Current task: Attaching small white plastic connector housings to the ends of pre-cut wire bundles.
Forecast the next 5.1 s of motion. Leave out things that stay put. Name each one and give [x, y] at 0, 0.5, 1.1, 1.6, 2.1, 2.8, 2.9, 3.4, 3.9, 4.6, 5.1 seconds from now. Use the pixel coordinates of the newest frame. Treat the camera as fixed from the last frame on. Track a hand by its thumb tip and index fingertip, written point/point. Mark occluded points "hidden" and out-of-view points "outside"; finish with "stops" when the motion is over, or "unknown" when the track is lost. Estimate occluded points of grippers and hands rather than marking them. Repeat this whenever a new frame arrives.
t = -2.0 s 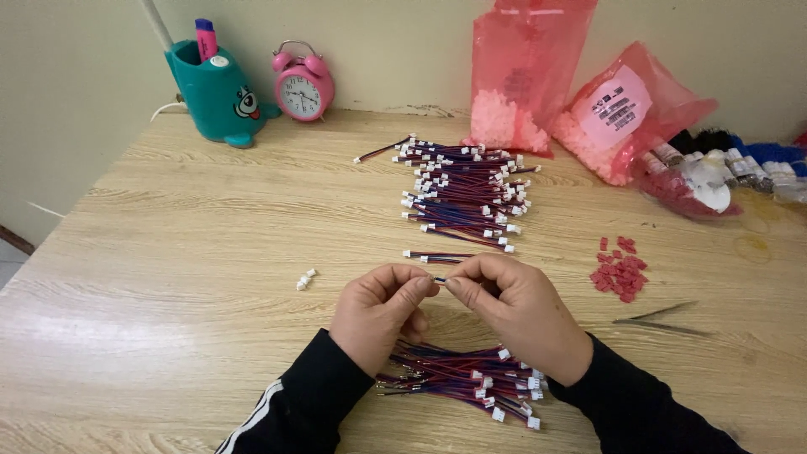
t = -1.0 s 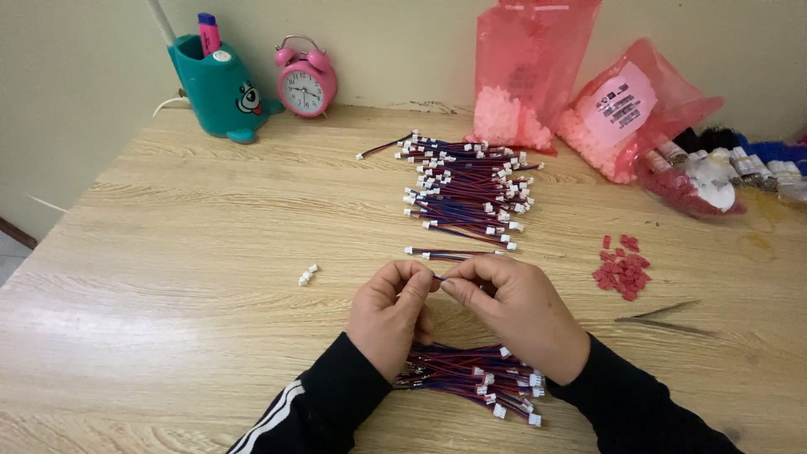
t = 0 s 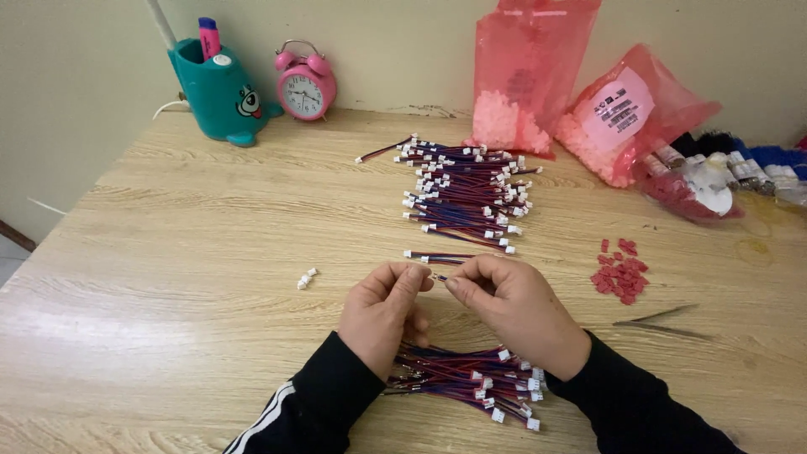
red and blue wire bundle: [441, 277] [441, 284] [442, 282] [441, 288] [448, 280] [450, 279] [449, 280] [440, 293] [441, 296] stops
small white connector housing: [301, 285] [301, 285] [301, 285] [301, 285] [301, 285] [369, 288] [375, 288] [422, 290] [427, 294] [431, 298] [434, 302]
left hand: [419, 269]/[428, 279] [433, 280]/[433, 292] [424, 276]/[431, 287] [434, 283]/[433, 296] [408, 268]/[402, 260] [325, 267]/[319, 266] [337, 264]/[334, 266] [415, 285]/[425, 279] [418, 289]/[430, 285] [425, 293]/[432, 288] [429, 295]/[435, 292]
right hand: [450, 283]/[454, 293] [448, 289]/[452, 299] [450, 283]/[456, 297] [450, 292]/[451, 301] [459, 285]/[464, 299] [459, 282]/[465, 296] [459, 283]/[464, 297] [455, 297]/[451, 305] [456, 295]/[453, 305] [455, 296]/[453, 308] [453, 301]/[453, 311]

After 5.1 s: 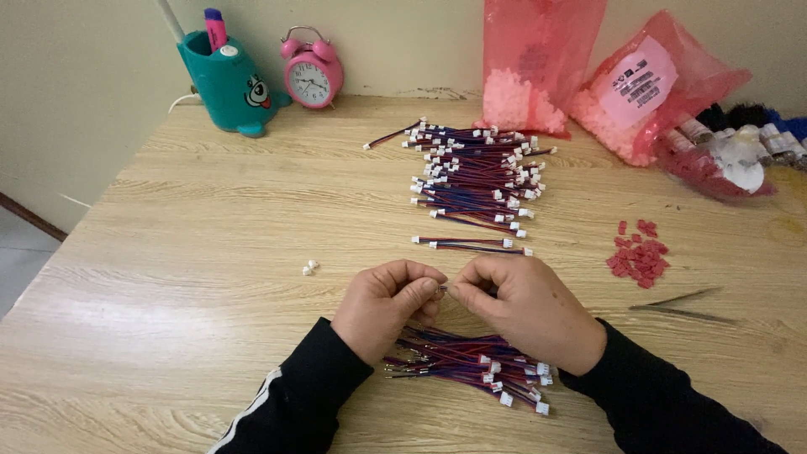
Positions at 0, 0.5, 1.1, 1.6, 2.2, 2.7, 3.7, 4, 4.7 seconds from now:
red and blue wire bundle: [446, 286] [444, 274] [450, 251] [475, 252] stops
red and blue wire bundle: hidden hidden hidden hidden [490, 336] [484, 341] [515, 282] [503, 282] [483, 273]
small white connector housing: [441, 288] [439, 273] [440, 239] stops
left hand: [436, 281]/[442, 278] [434, 270]/[439, 265] [386, 252]/[391, 239] [467, 347]/[465, 310] [483, 366]/[471, 343] [480, 362]/[468, 343] [507, 294]/[507, 291] [485, 286]/[489, 286] [440, 278]/[443, 283]
right hand: [458, 287]/[458, 297] [454, 271]/[452, 286] [467, 277]/[469, 269] [510, 334]/[507, 332] [507, 330]/[510, 330] [505, 354]/[499, 344] [529, 264]/[517, 279] [520, 275]/[517, 283] [524, 264]/[525, 248]

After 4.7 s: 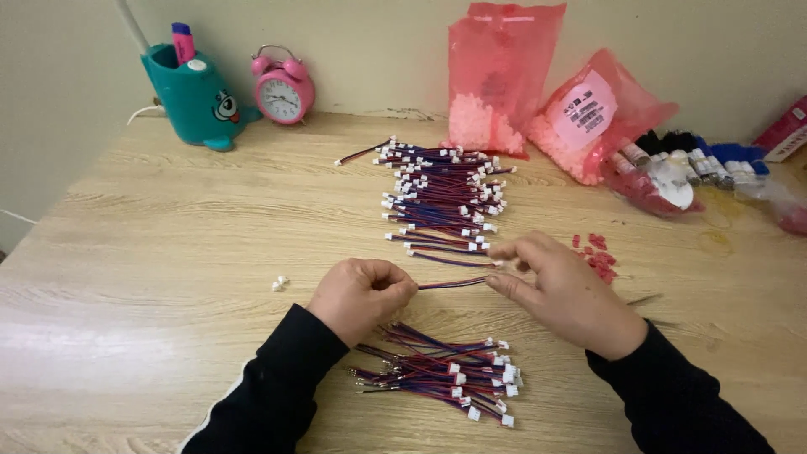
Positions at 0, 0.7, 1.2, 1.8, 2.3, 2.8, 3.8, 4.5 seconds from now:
red and blue wire bundle: [451, 284] [444, 292] [424, 277] stops
left hand: [410, 289]/[413, 294] [408, 290]/[408, 297] [406, 273]/[411, 272] [416, 280]/[415, 280] [413, 275]/[413, 275] [413, 273]/[415, 272] [418, 275]/[416, 265] [421, 277]/[415, 265]
right hand: [489, 275]/[490, 259] [476, 285]/[474, 295] [440, 277]/[434, 283] [440, 272]/[436, 283] [443, 262]/[443, 276] [429, 274]/[423, 273] [441, 270]/[437, 270] [438, 272]/[432, 274]

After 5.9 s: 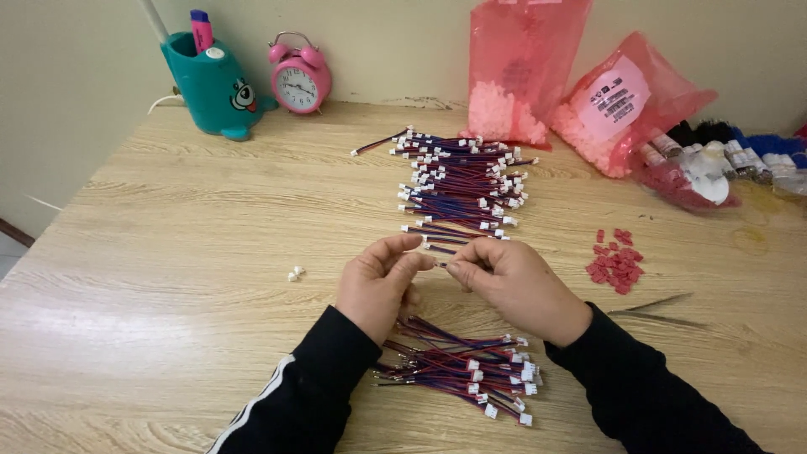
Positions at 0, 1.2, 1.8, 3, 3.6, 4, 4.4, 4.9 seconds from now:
small white connector housing: [299, 270] [299, 270] hidden [432, 271] stops
left hand: [420, 254]/[422, 243] [435, 262]/[435, 275] [339, 257]/[334, 232] [425, 265]/[431, 264] [423, 272]/[433, 266] stops

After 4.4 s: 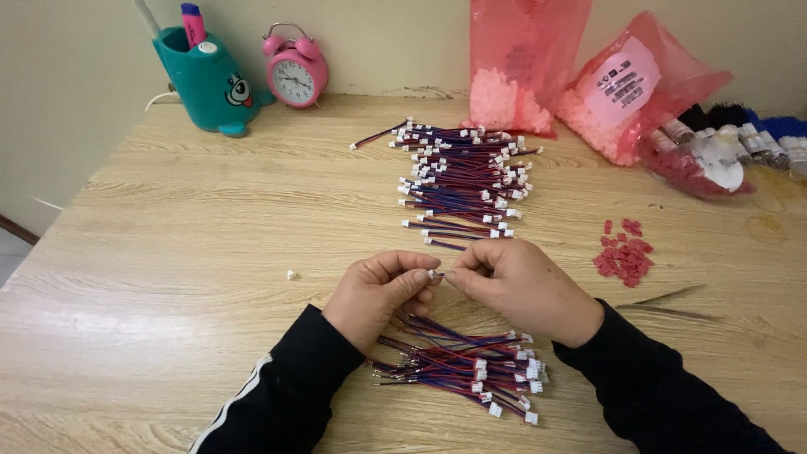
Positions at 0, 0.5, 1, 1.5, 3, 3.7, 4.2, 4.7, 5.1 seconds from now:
red and blue wire bundle: [441, 275] [444, 274] [459, 273] [453, 275] [450, 280] [427, 264] stops
left hand: [428, 275]/[435, 265] [425, 272]/[435, 264] [424, 275]/[433, 268] [425, 276]/[434, 267] [436, 284]/[440, 277] [420, 259]/[429, 256] stops
right hand: [453, 274]/[455, 284] [453, 273]/[454, 287] [456, 277]/[456, 288] [455, 277]/[452, 287] [451, 279]/[453, 287] [439, 267]/[445, 262] [449, 262]/[445, 265] stops

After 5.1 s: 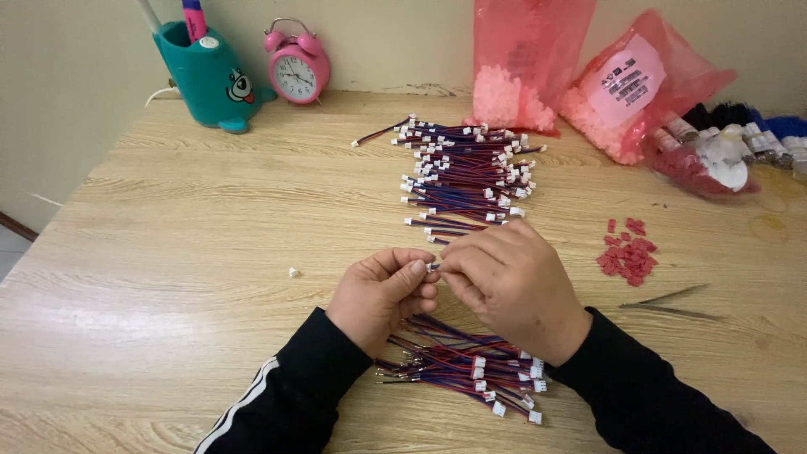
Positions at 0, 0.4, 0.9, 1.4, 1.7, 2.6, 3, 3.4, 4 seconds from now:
red and blue wire bundle: [438, 266] [435, 271] [438, 264] [443, 267] [463, 249] [467, 265] stops
red and blue wire bundle: hidden hidden hidden hidden hidden [481, 338] [499, 307] [486, 274] [501, 254]
small white connector housing: [430, 266] [431, 271] [427, 263] [435, 267] [432, 240] [407, 252] [407, 252] hidden hidden
left hand: [422, 264]/[432, 261] [427, 269]/[433, 266] [422, 261]/[427, 254] [430, 267]/[435, 262] [426, 242]/[428, 236] [477, 366]/[466, 319] [463, 377]/[452, 308] [509, 290]/[494, 244] [490, 260]/[486, 274]
right hand: [442, 266]/[446, 270] [436, 270]/[444, 272] [450, 266]/[444, 267] [449, 269]/[448, 278] [473, 249]/[466, 242] [504, 338]/[506, 328] [550, 292]/[546, 294] [532, 269]/[522, 264] [520, 256]/[513, 253]

